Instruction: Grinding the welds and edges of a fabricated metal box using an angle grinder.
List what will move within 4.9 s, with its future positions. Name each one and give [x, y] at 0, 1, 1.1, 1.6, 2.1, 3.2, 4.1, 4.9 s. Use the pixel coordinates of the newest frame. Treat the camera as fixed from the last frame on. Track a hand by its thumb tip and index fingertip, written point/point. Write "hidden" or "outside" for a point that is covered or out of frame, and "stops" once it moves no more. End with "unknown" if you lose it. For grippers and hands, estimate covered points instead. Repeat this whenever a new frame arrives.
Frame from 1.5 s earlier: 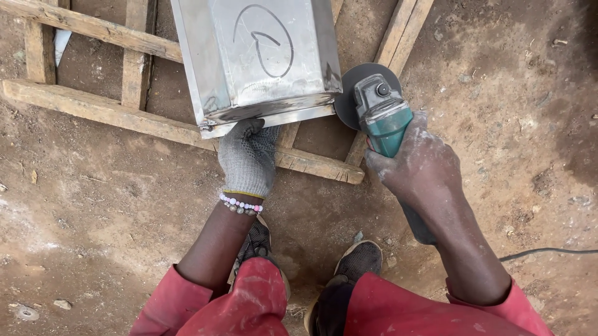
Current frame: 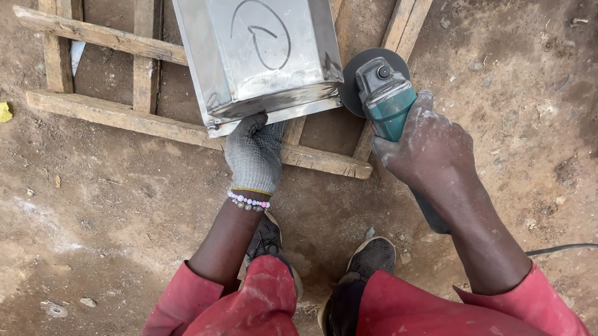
teal angle grinder: [394, 119] [379, 155] [378, 158] [385, 155] [381, 155] [377, 168] [385, 171] [407, 138]
left hand: [262, 114]/[259, 105] [272, 113]/[266, 105] [272, 111]/[267, 104] [272, 110]/[264, 106] [266, 109]/[260, 105] [251, 118]/[250, 113] [252, 116]/[248, 112] [250, 125]/[241, 121]
right hand: [376, 133]/[416, 126] [359, 180]/[386, 152] [359, 180]/[385, 152] [367, 178]/[397, 151] [364, 180]/[394, 153] [357, 191]/[386, 163] [366, 196]/[396, 167] [385, 160]/[418, 134]

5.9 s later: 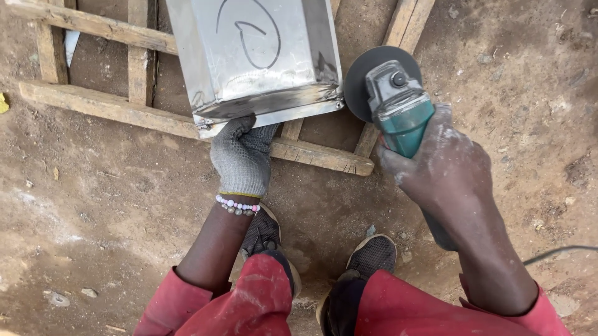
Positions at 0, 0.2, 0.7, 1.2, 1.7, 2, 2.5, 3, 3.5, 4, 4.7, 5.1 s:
stainless steel box: [256, 53] [253, 51] [258, 53] [254, 41] [220, 137] [224, 133] [236, 137] [247, 138] [245, 137] [207, 89] [250, 91] [259, 83]
teal angle grinder: [407, 131] [389, 131] [423, 144] [453, 164] [458, 173] [438, 177] [456, 173] [463, 172] [458, 170] [484, 169] [502, 164] [484, 160]
left hand: [251, 120]/[245, 113] [251, 122]/[247, 120] [205, 140]/[215, 119] [192, 55]/[210, 60] [162, 140]/[174, 143] [165, 137]/[169, 146] [166, 137]/[160, 163] [170, 132]/[149, 169] [167, 134]/[155, 162] [71, 159]/[49, 160] [247, 188]/[227, 190] [231, 183]/[226, 182]
right hand: [383, 151]/[426, 126] [371, 151]/[419, 119] [392, 157]/[438, 135] [417, 172]/[438, 141] [425, 182]/[445, 156] [407, 189]/[428, 150] [422, 190]/[457, 149] [427, 190]/[456, 164] [424, 190]/[452, 161] [448, 184]/[473, 160] [465, 172]/[487, 152] [451, 173]/[473, 151]

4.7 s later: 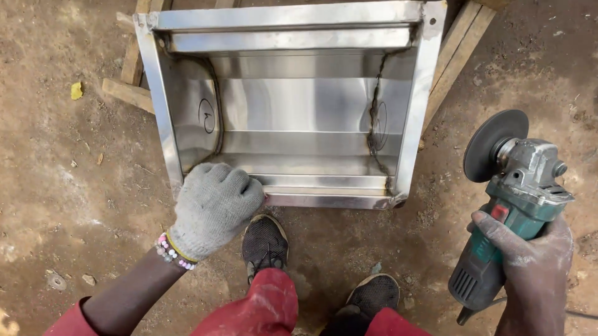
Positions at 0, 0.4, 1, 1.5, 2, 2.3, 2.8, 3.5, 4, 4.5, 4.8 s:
stainless steel box: [290, 107] [301, 102] [287, 102] [267, 95] [277, 99] [274, 109] [285, 107] [285, 104] [284, 105] [278, 102] [270, 102]
teal angle grinder: [514, 213] [497, 207] [485, 215] [472, 210] [483, 217] [541, 202] [521, 104] [521, 68] [555, 88] [510, 198] [497, 210]
left hand: [268, 193]/[250, 191] [255, 185]/[252, 183] [250, 200]/[253, 183] [269, 193]/[270, 175] [276, 200]/[281, 161] [269, 199]/[290, 162] [267, 197]/[292, 157] [265, 194]/[291, 154] [263, 194]/[288, 155] [255, 198]/[286, 157] [256, 196]/[282, 155]
right hand: [478, 215]/[500, 200] [463, 214]/[487, 197] [454, 218]/[476, 201] [451, 224]/[482, 204] [451, 224]/[478, 204] [495, 214]/[527, 179] [470, 140]/[543, 106] [465, 98]/[541, 41] [484, 103]/[531, 66] [484, 192]/[507, 177] [480, 203]/[497, 192]

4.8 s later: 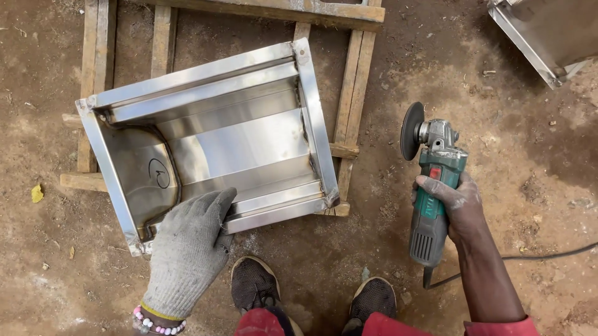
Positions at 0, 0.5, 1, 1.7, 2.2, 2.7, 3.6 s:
teal angle grinder: [435, 182] [431, 184] [441, 180] [440, 176] [423, 178] [407, 166] [406, 169]
left hand: [220, 236]/[233, 192] [240, 227]/[239, 197] [249, 233]/[241, 198] [342, 307]/[338, 293] [430, 239]/[427, 230] [428, 226]/[405, 218] [403, 237]/[391, 226]
right hand: [419, 180]/[431, 167] [422, 180]/[428, 167] [468, 163]/[428, 167] [470, 163]/[423, 169] [456, 168]/[406, 176] [399, 192]/[401, 186] [393, 195]/[410, 190]

